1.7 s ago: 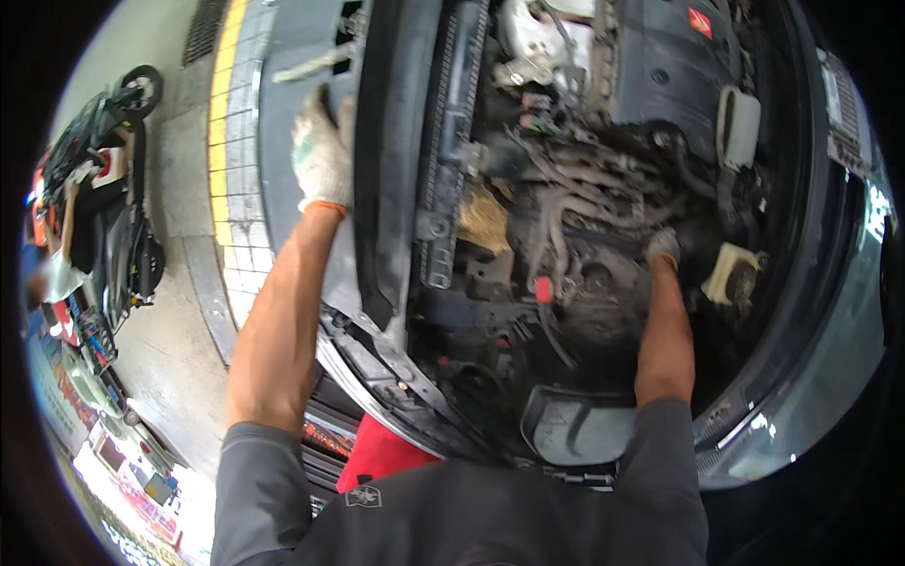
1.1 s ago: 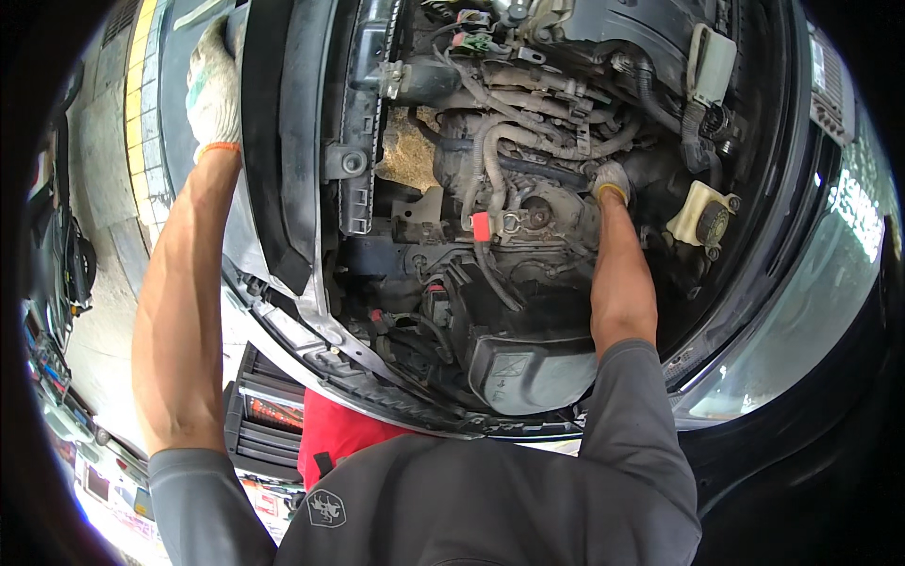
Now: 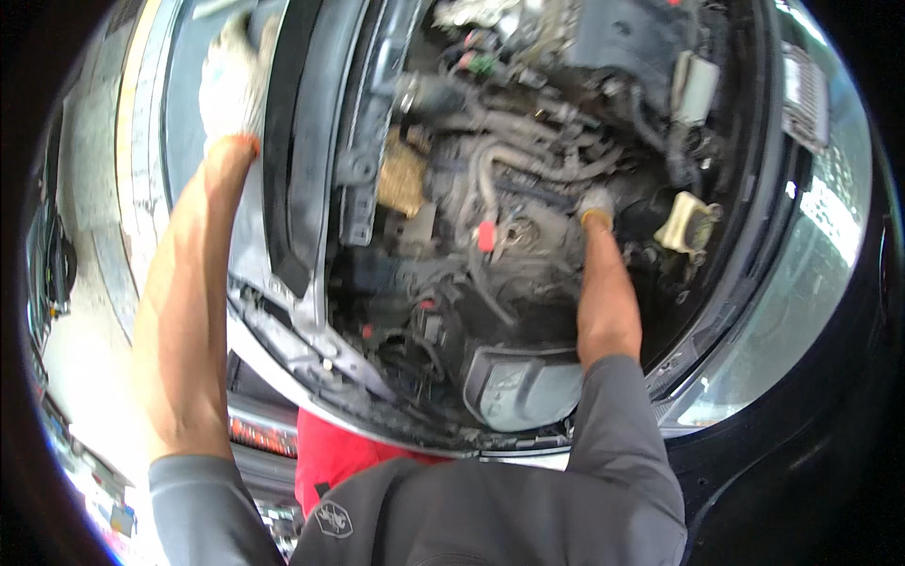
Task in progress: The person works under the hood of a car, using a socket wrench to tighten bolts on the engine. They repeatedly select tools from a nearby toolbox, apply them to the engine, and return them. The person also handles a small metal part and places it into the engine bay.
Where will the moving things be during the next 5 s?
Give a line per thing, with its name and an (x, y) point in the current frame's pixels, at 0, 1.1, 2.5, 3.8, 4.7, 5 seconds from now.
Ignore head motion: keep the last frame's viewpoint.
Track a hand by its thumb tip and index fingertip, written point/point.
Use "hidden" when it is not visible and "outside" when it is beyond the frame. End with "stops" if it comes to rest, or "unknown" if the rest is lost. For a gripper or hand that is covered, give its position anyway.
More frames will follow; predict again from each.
black cordless impact wrench: hidden hidden (325, 538) (351, 519) (309, 557) outside
chrome socket extension bar: hidden hidden (377, 545) (387, 523) (364, 565) hidden
left hand: (275, 25)/(244, 13) (256, 41)/(232, 17) outside (208, 293)/(217, 253) (285, 503)/(309, 514) (269, 544)/outside
right hand: (584, 193)/(587, 199) (564, 184)/(564, 189) (269, 470)/(274, 464) (356, 519)/(358, 518) (321, 560)/(323, 551) (258, 556)/(265, 548)

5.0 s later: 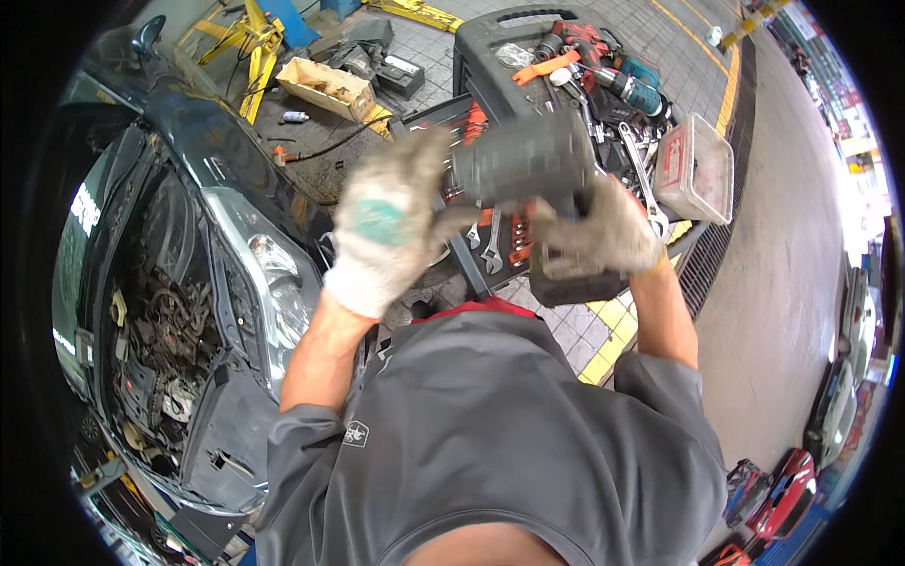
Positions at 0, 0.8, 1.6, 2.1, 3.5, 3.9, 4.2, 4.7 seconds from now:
black cordless impact wrench: (549, 198) (661, 349) (648, 360) (651, 329) (618, 320) (606, 320) (606, 316) (590, 315)
chrome socket extension bar: hidden hidden hidden hidden (408, 204) (412, 222) (412, 213) (408, 220)
tool drawer of spanners: (478, 233) (478, 233) (486, 176) (476, 182) hidden hidden hidden hidden
left hand: (466, 224)/(443, 144) (500, 239)/(487, 252) (515, 190)/(525, 204) (524, 193)/(526, 206) (418, 201)/(408, 188) (414, 206)/(402, 184) (417, 212)/(406, 194) (474, 169)/(451, 146)
right hand: (538, 221)/(536, 202) (634, 363)/(646, 336) (627, 368)/(634, 347) (638, 336)/(644, 314) (604, 324)/(606, 301) (594, 325)/(597, 302) (591, 321)/(594, 298) (576, 325)/(582, 298)

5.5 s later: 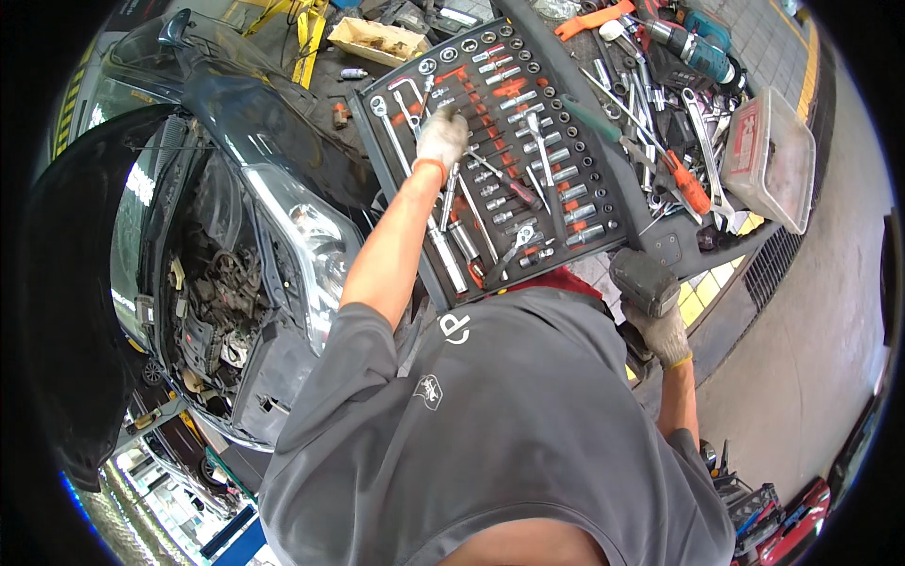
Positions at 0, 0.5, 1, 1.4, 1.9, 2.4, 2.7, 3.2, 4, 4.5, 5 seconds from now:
black cordless impact wrench: (641, 301) (639, 309) (643, 299) (665, 276) (662, 275) (662, 276) (618, 286) (450, 350) (293, 327) (270, 315) (223, 267)
small chrome socket: hidden hidden hidden hidden hidden hidden (540, 274) (408, 348) (290, 351) (280, 340) hidden
left hand: (461, 115)/(457, 109) (444, 123)/(433, 118) (437, 110)/(439, 109) (431, 95)/(431, 99) (443, 74)/(427, 75) (468, 153)/(470, 138) (557, 290)/(547, 257) (412, 366)/(404, 340) (288, 361)/(286, 342) (285, 345)/(292, 330) (231, 278)/(221, 268)
right hand: (626, 312)/(635, 282) (623, 317)/(630, 287) (628, 313)/(635, 278) (653, 288)/(657, 257) (649, 287)/(650, 258) (647, 292)/(650, 259) (615, 329)/(602, 274) (469, 373)/(430, 356) (315, 339)/(286, 335) (271, 323)/(270, 309) (233, 278)/(228, 273)

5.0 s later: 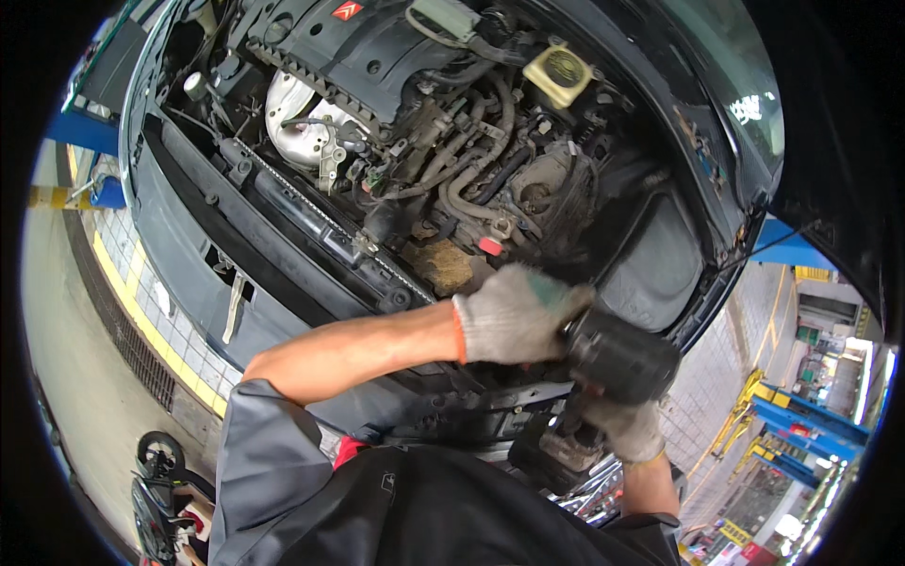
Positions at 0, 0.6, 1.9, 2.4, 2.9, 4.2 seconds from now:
black cordless impact wrench: (602, 386) (580, 206) (578, 184) (580, 183) (587, 183) hidden
left hand: (561, 347)/(577, 303) (489, 254)/(507, 215) (493, 269)/(515, 235) (494, 265)/(512, 234) (490, 263)/(509, 231) (478, 260)/(505, 226)
right hand: (578, 407)/(578, 362) (575, 158)/(570, 160) (570, 118)/(575, 130) stops

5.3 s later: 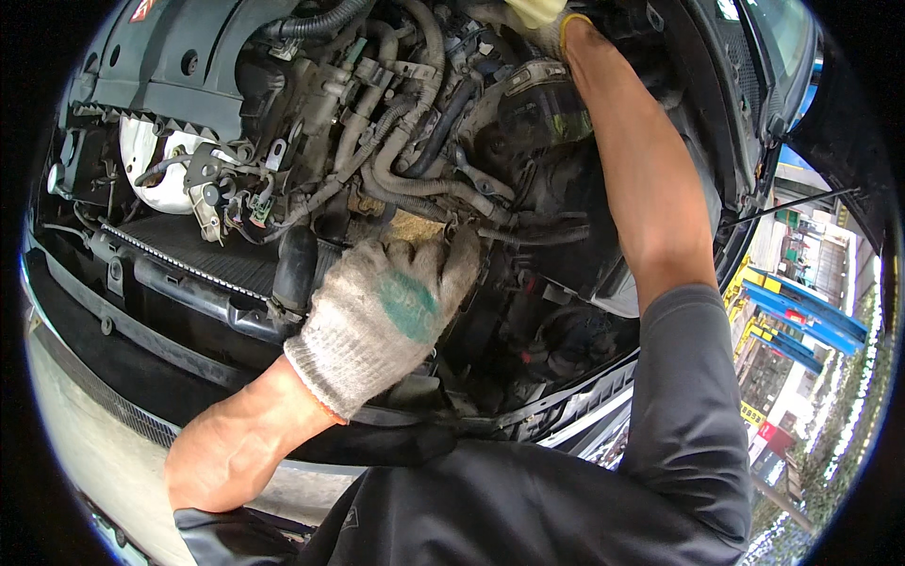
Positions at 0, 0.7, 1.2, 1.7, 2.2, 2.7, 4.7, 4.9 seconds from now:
black cordless impact wrench: hidden hidden hidden hidden (544, 126) (660, 388) (610, 472) (610, 472)
left hand: (433, 305)/(451, 241) (434, 304)/(455, 238) (435, 297)/(457, 230) (440, 278)/(463, 222) (448, 287)/(468, 228) (418, 335)/(431, 278) (460, 391)/(421, 365) (462, 380)/(418, 352)

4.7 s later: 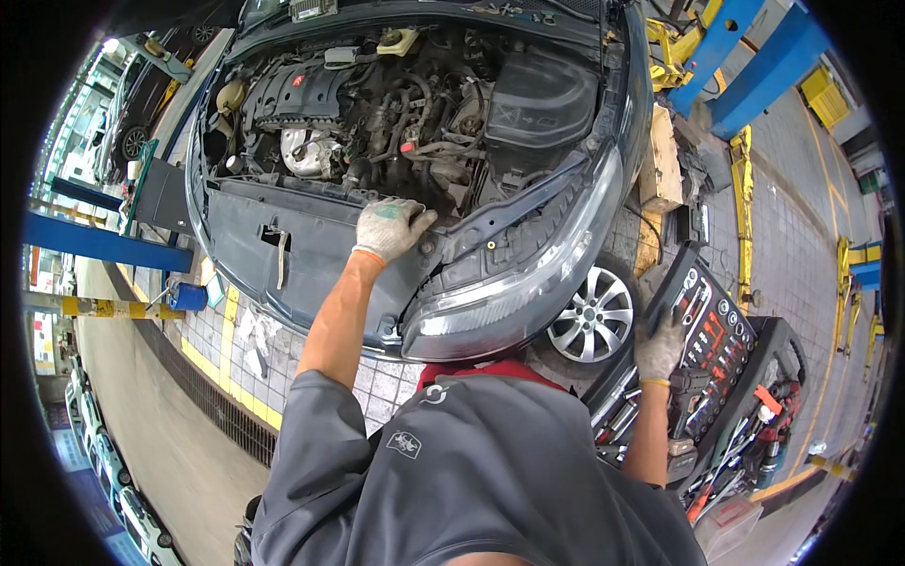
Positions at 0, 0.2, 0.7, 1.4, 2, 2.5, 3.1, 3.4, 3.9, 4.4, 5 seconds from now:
black cordless impact wrench: (684, 416) (684, 416) (684, 416) (681, 415) (745, 448) (737, 456) stops
tool drawer with socket set: (682, 361) (682, 361) (682, 361) (682, 361) (682, 361) (682, 361) (682, 361) (682, 361) (682, 361) (682, 361) (688, 397)
left hand: (434, 216)/(417, 212) (435, 208)/(415, 204) (422, 206)/(406, 201) stops
right hand: (645, 327)/(670, 304) (628, 328)/(651, 314) (628, 319)/(658, 303) (667, 407)/(696, 396) (732, 436)/(760, 429) (733, 444)/(753, 439) (699, 430)/(706, 426) (682, 428)/(691, 424) (681, 424)/(689, 425) (685, 430)/(697, 430) (620, 390)/(627, 374)

